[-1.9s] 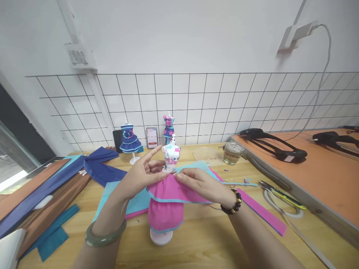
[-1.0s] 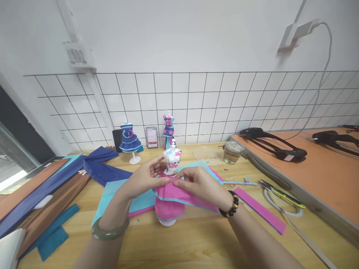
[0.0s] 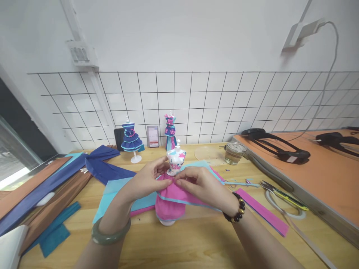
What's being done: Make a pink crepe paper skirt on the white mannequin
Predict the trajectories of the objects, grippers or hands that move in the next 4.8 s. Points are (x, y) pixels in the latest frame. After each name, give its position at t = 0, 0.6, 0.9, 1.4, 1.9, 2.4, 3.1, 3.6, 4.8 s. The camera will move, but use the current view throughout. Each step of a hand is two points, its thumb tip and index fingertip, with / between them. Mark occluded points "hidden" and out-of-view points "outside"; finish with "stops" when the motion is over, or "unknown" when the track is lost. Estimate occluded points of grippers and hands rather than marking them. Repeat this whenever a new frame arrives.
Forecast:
white mannequin with pink skirt: (176, 161) (176, 160) (176, 160) (175, 160) (176, 160) (177, 161) (177, 160) (177, 159) (164, 150)
pink crepe paper strip with blue trim: (182, 195) (178, 189) (178, 190) (178, 189) (178, 192) (177, 191) (177, 189) (177, 189) (174, 178)
left hand: (175, 181)/(181, 159) (176, 178)/(180, 156) (175, 179)/(179, 158) (173, 178)/(178, 157) (175, 179)/(181, 156) (175, 183)/(181, 157) (175, 179)/(181, 160) (179, 174)/(184, 161) (169, 162)/(170, 155)
right hand: (179, 181)/(173, 186) (178, 179)/(175, 184) (176, 179)/(172, 184) (176, 177)/(175, 180) (175, 183)/(185, 191) (177, 182)/(182, 193) (176, 178)/(176, 183) (177, 177)/(178, 180) (184, 174)/(176, 172)

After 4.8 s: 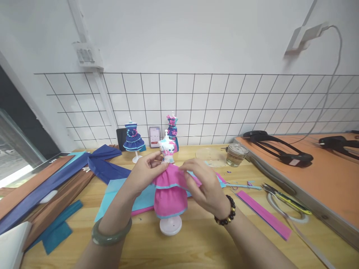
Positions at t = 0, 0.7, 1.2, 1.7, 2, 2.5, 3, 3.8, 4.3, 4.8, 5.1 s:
white mannequin with pink skirt: (167, 150) (178, 161) stops
pink crepe paper strip with blue trim: (176, 178) (182, 192) (181, 193) (181, 191) (181, 191) (179, 191) (177, 190) stops
left hand: (171, 162)/(172, 156) (177, 174)/(182, 161) (176, 173)/(180, 159) (175, 172)/(178, 159) (176, 176)/(178, 161) (177, 176)/(181, 158) (175, 174)/(178, 159) (175, 177)/(180, 161) (176, 176)/(180, 162) (175, 175)/(179, 160) (176, 175)/(176, 155)
right hand: (186, 174)/(179, 173) (181, 184)/(194, 189) (177, 180)/(189, 188) (178, 179)/(183, 188) (179, 178)/(184, 187) (178, 180)/(186, 188) (178, 178)/(179, 187) (178, 178)/(177, 182) (179, 180)/(173, 183) (179, 178)/(177, 180) (180, 176)/(179, 180)

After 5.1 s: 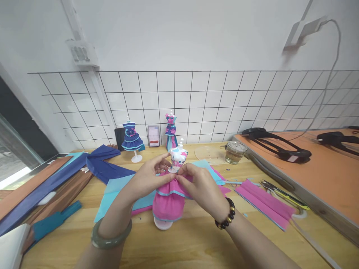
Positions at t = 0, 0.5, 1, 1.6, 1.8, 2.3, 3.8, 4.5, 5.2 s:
white mannequin with pink skirt: (178, 159) (177, 158) (167, 151) (165, 148) (169, 151) (176, 155) (175, 158) stops
pink crepe paper strip with blue trim: (176, 188) (176, 187) (165, 178) (167, 175) (175, 179) (183, 188) stops
left hand: (175, 174)/(174, 153) (177, 170)/(168, 146) (170, 162)/(157, 143) (167, 159)/(155, 142) (170, 163)/(160, 143) (174, 168)/(169, 147) (176, 172)/(176, 157) (176, 175)/(179, 160) (180, 174)/(181, 158)
right hand: (179, 175)/(178, 179) (178, 175)/(180, 175) (174, 178)/(168, 178) (176, 188)/(165, 189) (187, 165)/(179, 166) (178, 174)/(184, 180) (179, 175)/(180, 182) (179, 177)/(178, 179) (178, 175)/(181, 177)

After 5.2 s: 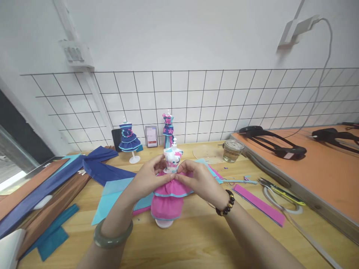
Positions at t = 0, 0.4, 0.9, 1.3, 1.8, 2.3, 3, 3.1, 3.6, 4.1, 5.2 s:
white mannequin with pink skirt: (173, 161) (162, 152) (160, 151) (157, 150) (171, 157) (171, 155) (172, 159) stops
pink crepe paper strip with blue trim: (177, 188) (178, 172) (164, 177) (164, 174) (174, 188) (176, 187) (176, 186) (177, 186) (176, 188) stops
left hand: (177, 174)/(177, 158) (169, 163)/(165, 151) (168, 162)/(164, 155) (166, 160)/(159, 158) (176, 171)/(176, 154) (174, 170)/(174, 152) (176, 174)/(176, 155) stops
right hand: (175, 175)/(178, 177) (174, 176)/(172, 166) (169, 183)/(166, 186) (167, 187)/(162, 190) (176, 169)/(174, 167) (174, 174)/(177, 176) (178, 175)/(179, 174) (178, 175)/(180, 176) (181, 178)/(180, 184) (180, 178)/(182, 189) (179, 177)/(179, 180)

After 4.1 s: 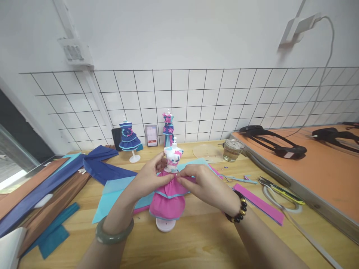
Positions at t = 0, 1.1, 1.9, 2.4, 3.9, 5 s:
white mannequin with pink skirt: (173, 159) (173, 160) (173, 161) (171, 160) (171, 161) (159, 151)
pink crepe paper strip with blue trim: (176, 188) (175, 189) (177, 192) (180, 188) (179, 190) (176, 174)
left hand: (176, 174)/(178, 155) (177, 175)/(178, 155) (180, 178)/(179, 157) (177, 174)/(177, 156) (177, 180)/(178, 156) (169, 162)/(166, 150)
right hand: (180, 177)/(182, 188) (179, 176)/(179, 179) (176, 176)/(179, 180) (178, 174)/(180, 178) (178, 178)/(178, 182) (175, 182)/(171, 166)

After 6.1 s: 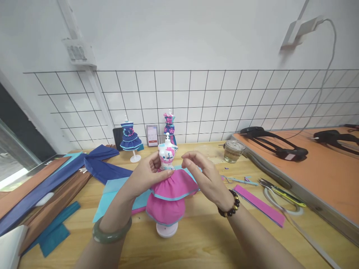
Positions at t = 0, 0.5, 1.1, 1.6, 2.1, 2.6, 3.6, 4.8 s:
white mannequin with pink skirt: (167, 155) (172, 160) (173, 161) (174, 162) stops
pink crepe paper strip with blue trim: (177, 184) (178, 191) (179, 192) (180, 195) (180, 194) (179, 194) (177, 197) (177, 196)
left hand: (175, 170)/(174, 154) (178, 175)/(179, 156) (178, 180)/(178, 162) (177, 180)/(180, 161) (177, 182)/(182, 166) (180, 179)/(182, 163) (175, 182)/(180, 161) (173, 182)/(179, 160)
right hand: (188, 161)/(183, 161) (177, 179)/(181, 181) (179, 179)/(183, 180) (182, 182)/(178, 188) (179, 181)/(178, 184) (178, 179)/(179, 180) (178, 184)/(176, 192) (177, 187)/(177, 190)

